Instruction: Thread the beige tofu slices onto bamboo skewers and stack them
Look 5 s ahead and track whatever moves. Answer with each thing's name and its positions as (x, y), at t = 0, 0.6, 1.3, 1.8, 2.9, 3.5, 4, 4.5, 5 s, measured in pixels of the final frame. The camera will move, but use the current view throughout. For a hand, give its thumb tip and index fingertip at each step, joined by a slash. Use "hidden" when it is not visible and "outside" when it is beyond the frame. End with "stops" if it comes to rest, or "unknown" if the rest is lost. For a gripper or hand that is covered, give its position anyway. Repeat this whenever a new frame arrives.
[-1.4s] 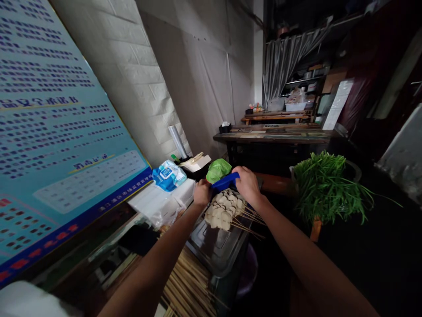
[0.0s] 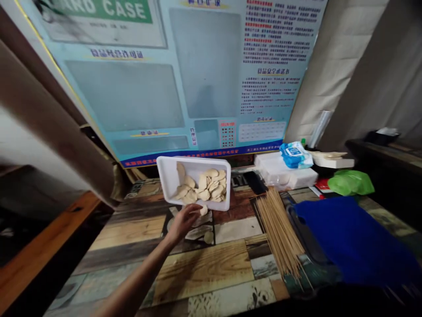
white plastic tray of tofu slices: (194, 182) (192, 184) (191, 190) (188, 188) stops
bamboo skewer with tofu slices: hidden hidden hidden (248, 198) (240, 223) (237, 248) (234, 245) (254, 261) (223, 254)
left hand: (201, 212)/(204, 208) (172, 197)/(168, 196) (187, 223)/(188, 217) (214, 201)/(210, 193) (223, 236)/(227, 222) (213, 227)/(216, 229) (214, 228)/(215, 231) (210, 221)/(210, 221) (211, 222)/(212, 222)

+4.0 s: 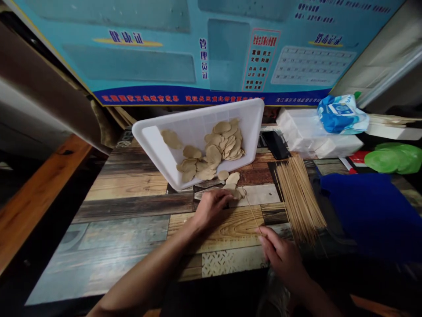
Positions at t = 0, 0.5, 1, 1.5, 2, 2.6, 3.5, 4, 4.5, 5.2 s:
bamboo skewer with tofu slices: (254, 216) (289, 243) (243, 224) (244, 221) (245, 222) (245, 222) (249, 227) (242, 225) (245, 224) (250, 220)
beige tofu slice: (231, 191) (233, 194) (234, 193) (236, 196) (237, 195) (240, 201) (248, 224) (242, 225) (245, 223) (252, 222)
beige tofu slice: hidden hidden hidden hidden hidden hidden (221, 188) (233, 192) (235, 196) (247, 209)
left hand: (232, 196)/(233, 198) (229, 189)/(227, 187) (230, 189)/(231, 189) (233, 195)/(236, 193) (234, 195)/(234, 190) (238, 202)/(238, 195) (223, 184)/(224, 188) (229, 190)/(230, 186) (233, 196)/(234, 188) (247, 211)/(243, 192)
right hand: (263, 238)/(254, 233) (290, 234)/(281, 235) (251, 242)/(243, 236) (253, 242)/(245, 237) (255, 240)/(246, 235) (254, 239)/(246, 236) (255, 241)/(249, 243) (251, 240)/(244, 244) (254, 239)/(247, 240) (255, 238)/(249, 242)

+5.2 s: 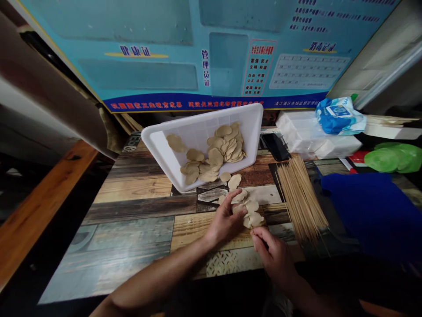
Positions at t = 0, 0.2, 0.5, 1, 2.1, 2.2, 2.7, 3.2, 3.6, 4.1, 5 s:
bamboo skewer with tofu slices: (252, 219) (254, 215) (256, 215) (249, 219) (249, 216) (250, 214) (248, 215) (240, 209) (247, 219) (260, 216) (249, 220)
beige tofu slice: (254, 221) (256, 219) (259, 219) (251, 224) (253, 221) (254, 220) (252, 220) (242, 214) (250, 226) (263, 224) (254, 230)
beige tofu slice: (249, 208) (250, 208) (254, 208) (245, 212) (247, 211) (247, 210) (246, 210) (239, 203) (249, 214) (259, 213) (249, 218)
beige tofu slice: hidden hidden hidden (233, 195) (242, 198) (243, 199) (244, 200) (234, 193) (244, 204) (255, 203) (244, 209)
left hand: (249, 210)/(245, 192) (240, 203)/(241, 191) (236, 199)/(238, 195) (231, 189)/(231, 193) (240, 200)/(239, 195) (240, 201)/(240, 195) (243, 202)/(241, 194) (238, 198)/(240, 195) (248, 209)/(250, 207) (231, 203)/(233, 197) (222, 186)/(224, 185)
right hand: (257, 236)/(252, 240) (262, 235)/(257, 238) (265, 235)/(260, 239) (259, 240)/(253, 242) (261, 235)/(253, 234) (260, 235)/(253, 233) (260, 235)/(252, 235) (256, 241)/(252, 249) (257, 240)/(256, 254) (270, 236)/(264, 242) (262, 243)/(254, 242)

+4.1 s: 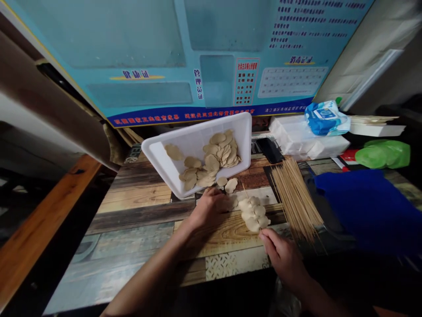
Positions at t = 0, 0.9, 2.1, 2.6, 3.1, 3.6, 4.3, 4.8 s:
bamboo skewer with tofu slices: (255, 216) (246, 221) (243, 222) (245, 219) (254, 207) (340, 204) stops
beige tofu slice: (258, 224) (250, 229) (247, 229) (249, 228) hidden hidden hidden hidden
beige tofu slice: (254, 213) (245, 219) (242, 220) (244, 218) hidden hidden hidden hidden
beige tofu slice: (250, 204) (239, 210) (236, 212) (239, 210) hidden hidden hidden hidden
beige tofu slice: hidden (222, 191) (227, 194) (235, 198) hidden hidden hidden hidden
left hand: (227, 206)/(229, 200) (217, 189)/(219, 188) (224, 196)/(225, 191) (233, 204)/(234, 201) (238, 207)/(235, 198) (226, 196)/(226, 193) (231, 186)/(232, 189) (224, 188)/(224, 189)
right hand: (264, 234)/(259, 241) (257, 241)/(250, 242) (255, 240)/(250, 242) (257, 238)/(251, 240) (276, 230)/(272, 235) (356, 220)/(350, 221) (299, 208)/(297, 212) (266, 232)/(260, 231)

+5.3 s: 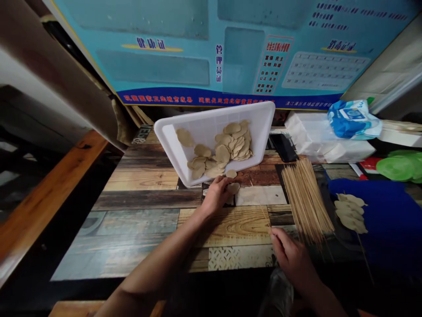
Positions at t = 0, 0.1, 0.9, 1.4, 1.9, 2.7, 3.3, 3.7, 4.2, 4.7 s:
bamboo skewer with tofu slices: (262, 210) (263, 212) (253, 217) (254, 216) (255, 215) (253, 213) (262, 213) (262, 214) (268, 211) (262, 216)
beige tofu slice: (233, 188) (233, 188) (240, 186) (241, 190) (244, 190) (244, 193) (258, 209) (258, 211) (264, 207) (258, 213)
left hand: (232, 189)/(235, 182) (231, 190)/(234, 183) (235, 182)/(236, 181) (244, 192)/(246, 188) (241, 187)/(242, 186) (245, 192)/(241, 183) (219, 177)/(219, 173) (214, 173)/(219, 168) (235, 194)/(236, 195) (233, 201)/(235, 197)
right hand: (274, 236)/(268, 234) (274, 238)/(267, 236) (267, 242)/(259, 244) (268, 241)/(259, 245) (270, 237)/(260, 235) (268, 241)/(258, 243) (278, 243)/(267, 244) (277, 246)/(267, 244) (282, 244)/(271, 240) (277, 246)/(267, 247)

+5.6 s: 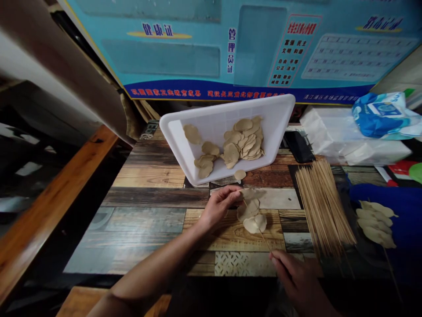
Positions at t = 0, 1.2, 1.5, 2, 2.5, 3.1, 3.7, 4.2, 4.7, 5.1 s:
bamboo skewer with tofu slices: (256, 225) (259, 221) (277, 210) (270, 215) (254, 220) (255, 218) (255, 216) (254, 216) (259, 225) (282, 223)
beige tofu slice: (255, 224) (256, 220) (277, 214) (271, 220) (255, 225) (259, 224) (258, 222) (256, 222) (262, 236) (285, 235)
beige tofu slice: (248, 194) (250, 205) (274, 201) (266, 207) (249, 212) (252, 212) (252, 210) (252, 210) (260, 222) (283, 220)
beige tofu slice: hidden hidden hidden hidden (242, 193) (244, 199) (247, 199) (248, 200) (255, 210) (279, 208)
left hand: (241, 194)/(243, 192) (252, 211)/(251, 203) (241, 196)/(241, 194) (247, 204)/(245, 205) (237, 191)/(239, 189) (243, 200)/(244, 195) (247, 203)/(247, 196) (246, 200)/(249, 197) (258, 218)/(263, 215) (249, 215)/(248, 207)
right hand: (276, 260)/(266, 258) (277, 254)/(268, 252) (293, 253)/(284, 247) (293, 262)/(282, 254) (280, 261)/(270, 256) (284, 259)/(273, 253) (283, 260)/(272, 253) (280, 257)/(268, 254) (276, 254)/(266, 254) (297, 252)/(287, 245)

